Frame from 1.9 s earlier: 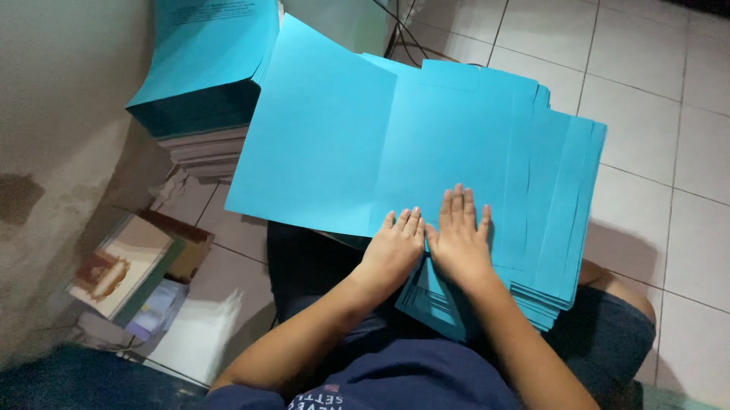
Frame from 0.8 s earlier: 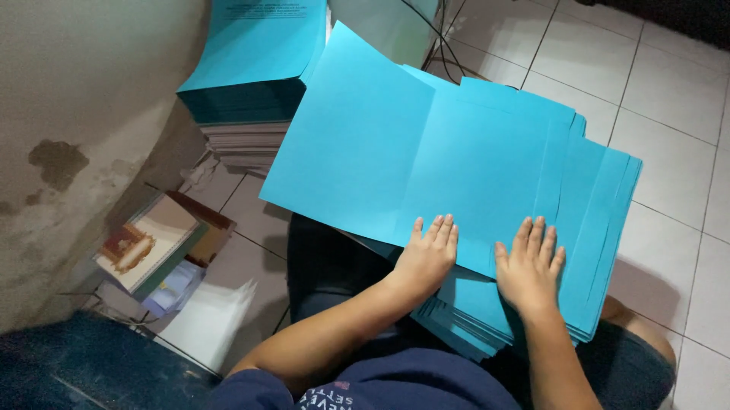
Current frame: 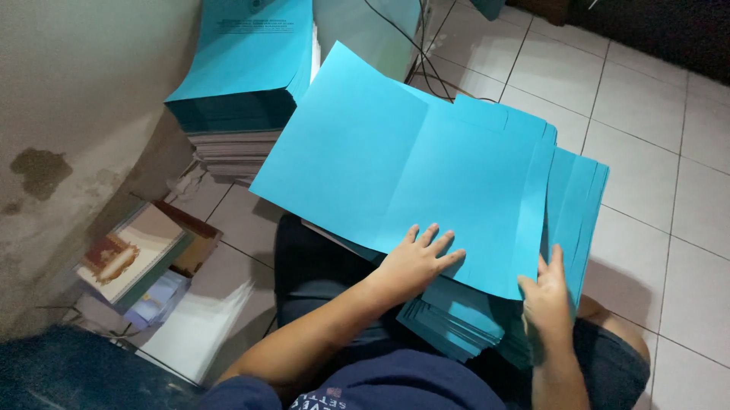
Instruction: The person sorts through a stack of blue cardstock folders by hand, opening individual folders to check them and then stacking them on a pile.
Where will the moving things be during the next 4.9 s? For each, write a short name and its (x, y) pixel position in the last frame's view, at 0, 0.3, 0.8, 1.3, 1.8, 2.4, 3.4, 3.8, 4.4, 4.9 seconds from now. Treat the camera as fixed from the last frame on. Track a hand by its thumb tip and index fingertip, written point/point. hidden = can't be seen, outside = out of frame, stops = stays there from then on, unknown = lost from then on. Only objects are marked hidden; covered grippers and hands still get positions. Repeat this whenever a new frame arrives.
blue cardstock folder: (407, 178) (399, 172) (400, 171) (399, 173) (401, 173) (406, 168) (406, 160) stops
left hand: (426, 266)/(464, 250) (450, 273)/(468, 249) (453, 284)/(482, 267) (449, 281)/(480, 266) (447, 282)/(479, 266) (459, 271)/(487, 254) (459, 266)/(486, 246) (459, 267)/(488, 247) (460, 261)/(489, 242) (467, 249)/(495, 233)
right hand: (520, 277)/(560, 248) (471, 274)/(480, 245) (483, 244)/(506, 215) (488, 227)/(507, 204) (486, 230)/(503, 205) (491, 221)/(504, 195) (507, 172)/(524, 153) (511, 159)/(528, 141) (511, 148)/(529, 131) (557, 205)/(536, 189)

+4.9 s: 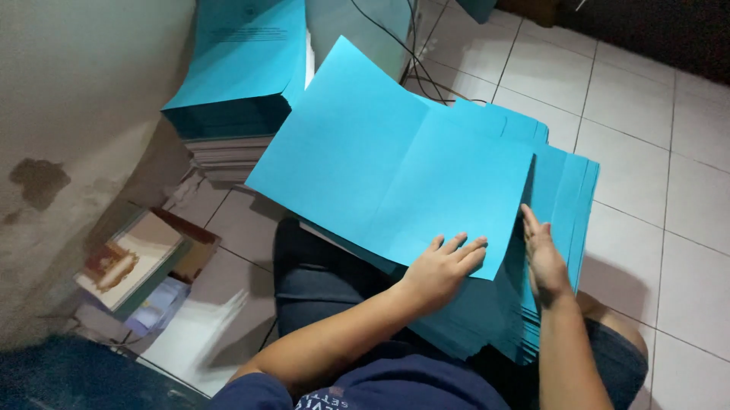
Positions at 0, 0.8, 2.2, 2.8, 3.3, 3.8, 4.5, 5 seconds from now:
blue cardstock folder: (399, 177) (455, 204) (437, 208) (441, 207) stops
left hand: (459, 266)/(487, 250) (361, 158)/(361, 159) (409, 185)/(398, 155) (380, 222)/(364, 193) (416, 179)/(403, 154) (379, 183)/(377, 158) (403, 187)/(397, 162) (377, 211)/(354, 184)
right hand: (548, 220)/(527, 202) (538, 216)/(540, 204) (413, 180)/(427, 155) (489, 211)/(513, 188) (437, 192)/(459, 166) (486, 187)/(505, 164) (410, 193)/(417, 164) (491, 208)/(513, 184)

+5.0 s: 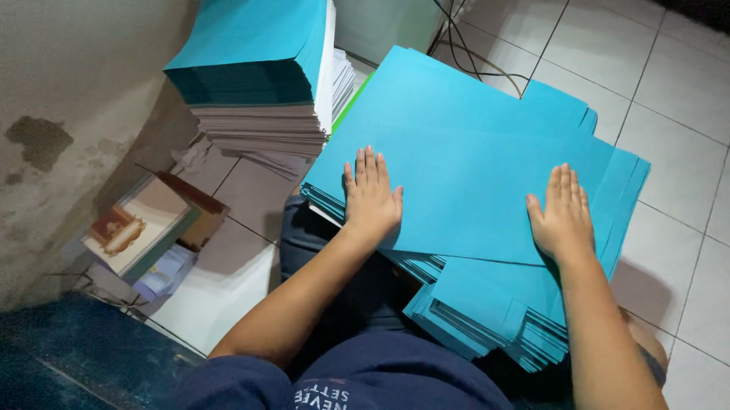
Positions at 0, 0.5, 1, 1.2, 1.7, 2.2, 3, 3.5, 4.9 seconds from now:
blue cardstock folder: (471, 195) (470, 199) (472, 188) (473, 181) (472, 194) (470, 204) (470, 193) (506, 175) (286, 24)
left hand: (402, 189)/(379, 156) (448, 171)/(438, 138) (402, 162)/(384, 133) (404, 181)/(384, 150) (420, 159)/(410, 129) (412, 154)/(401, 124) (406, 257)/(425, 217) (412, 199)/(422, 205) (212, 59)/(211, 69)
right hand: (528, 197)/(555, 171) (451, 181)/(472, 149) (526, 169)/(554, 146) (524, 201)/(559, 178) (433, 179)/(439, 142) (515, 179)/(540, 153) (520, 244)/(547, 221) (607, 272)/(658, 257) (315, 92)/(335, 40)

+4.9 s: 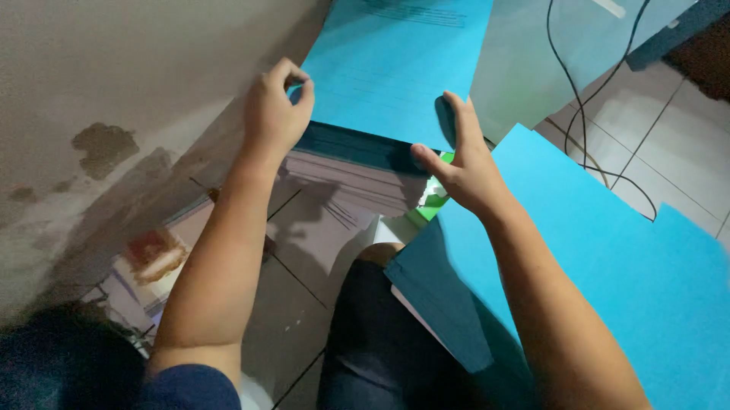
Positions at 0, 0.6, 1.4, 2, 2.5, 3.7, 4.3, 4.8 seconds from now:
blue cardstock folder: (394, 63) (376, 61) (371, 50) stops
blue cardstock folder: (610, 285) (610, 285) (610, 285) (610, 285) (584, 298) (576, 284) (557, 266) (543, 260)
left hand: (308, 81)/(304, 90) (300, 107)/(290, 74) (471, 350)/(497, 355) outside/(544, 388) outside/(541, 381) (515, 356)/(532, 342) (511, 335)/(560, 345) (510, 338)/(535, 331)
right hand: (416, 145)/(445, 94) (421, 128)/(447, 95) (534, 340)/(535, 315) outside/(537, 381) outside/(533, 373) (574, 398)/(576, 375) (604, 378)/(606, 353) (529, 340)/(554, 313)

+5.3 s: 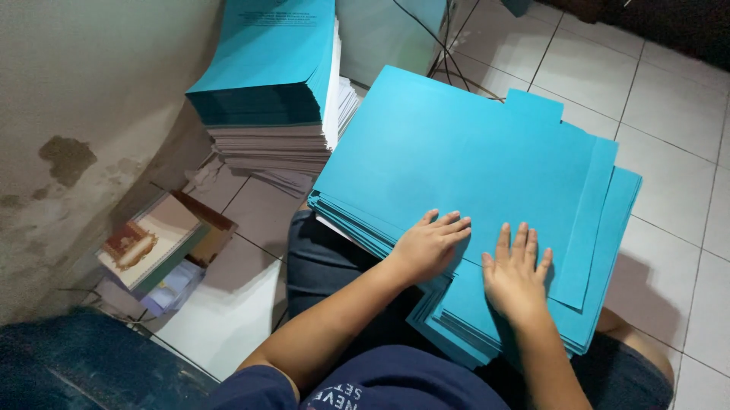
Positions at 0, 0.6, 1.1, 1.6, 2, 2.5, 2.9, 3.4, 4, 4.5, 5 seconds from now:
blue cardstock folder: (459, 177) (458, 176) (458, 175) (460, 178) (473, 154) (389, 155) (395, 167) stops
left hand: (452, 246)/(472, 229) (452, 243)/(471, 229) (456, 247)/(471, 228) (456, 262)/(479, 241) (490, 226)/(487, 231) (417, 248)/(437, 222) (460, 281)/(482, 248) (452, 282)/(483, 260) stops
right hand: (484, 257)/(505, 229) (453, 258)/(471, 224) (461, 255)/(486, 226) (488, 259)/(494, 234) (521, 264)/(508, 238) (525, 260)/(536, 237) (514, 271)/(524, 240) (489, 259)/(499, 227) (493, 232)/(507, 205) (490, 234)/(506, 206) (493, 214)/(510, 189)

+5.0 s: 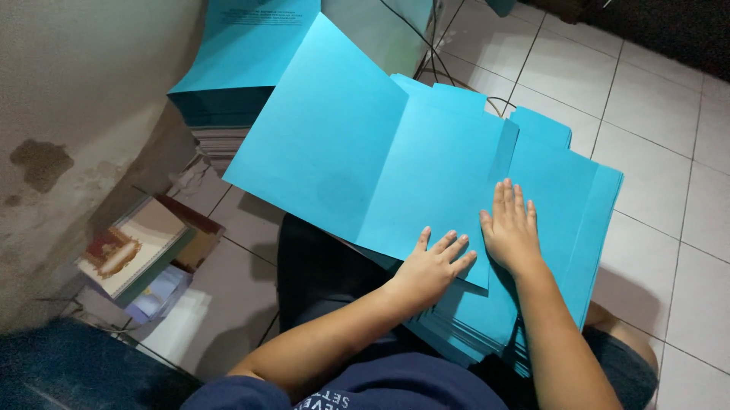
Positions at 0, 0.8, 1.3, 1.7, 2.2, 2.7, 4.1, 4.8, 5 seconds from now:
blue cardstock folder: (383, 167) (386, 167) (386, 167) (388, 168) (389, 166) (388, 166) (500, 194) (465, 199) (464, 200)
left hand: (445, 275)/(473, 255) (444, 275)/(474, 255) (445, 274)/(476, 254) (443, 280)/(474, 262) (440, 279)/(474, 261) (442, 284)/(476, 261) (407, 159)/(407, 156) (449, 225)/(428, 184) (455, 201)/(436, 167)
right hand: (483, 212)/(499, 187) (484, 211)/(500, 187) (482, 226)/(497, 198) (483, 237)/(499, 210) (482, 233)/(499, 207) (503, 156)/(519, 135) (581, 216)/(590, 206) (535, 218)/(560, 202) (530, 222)/(553, 201)

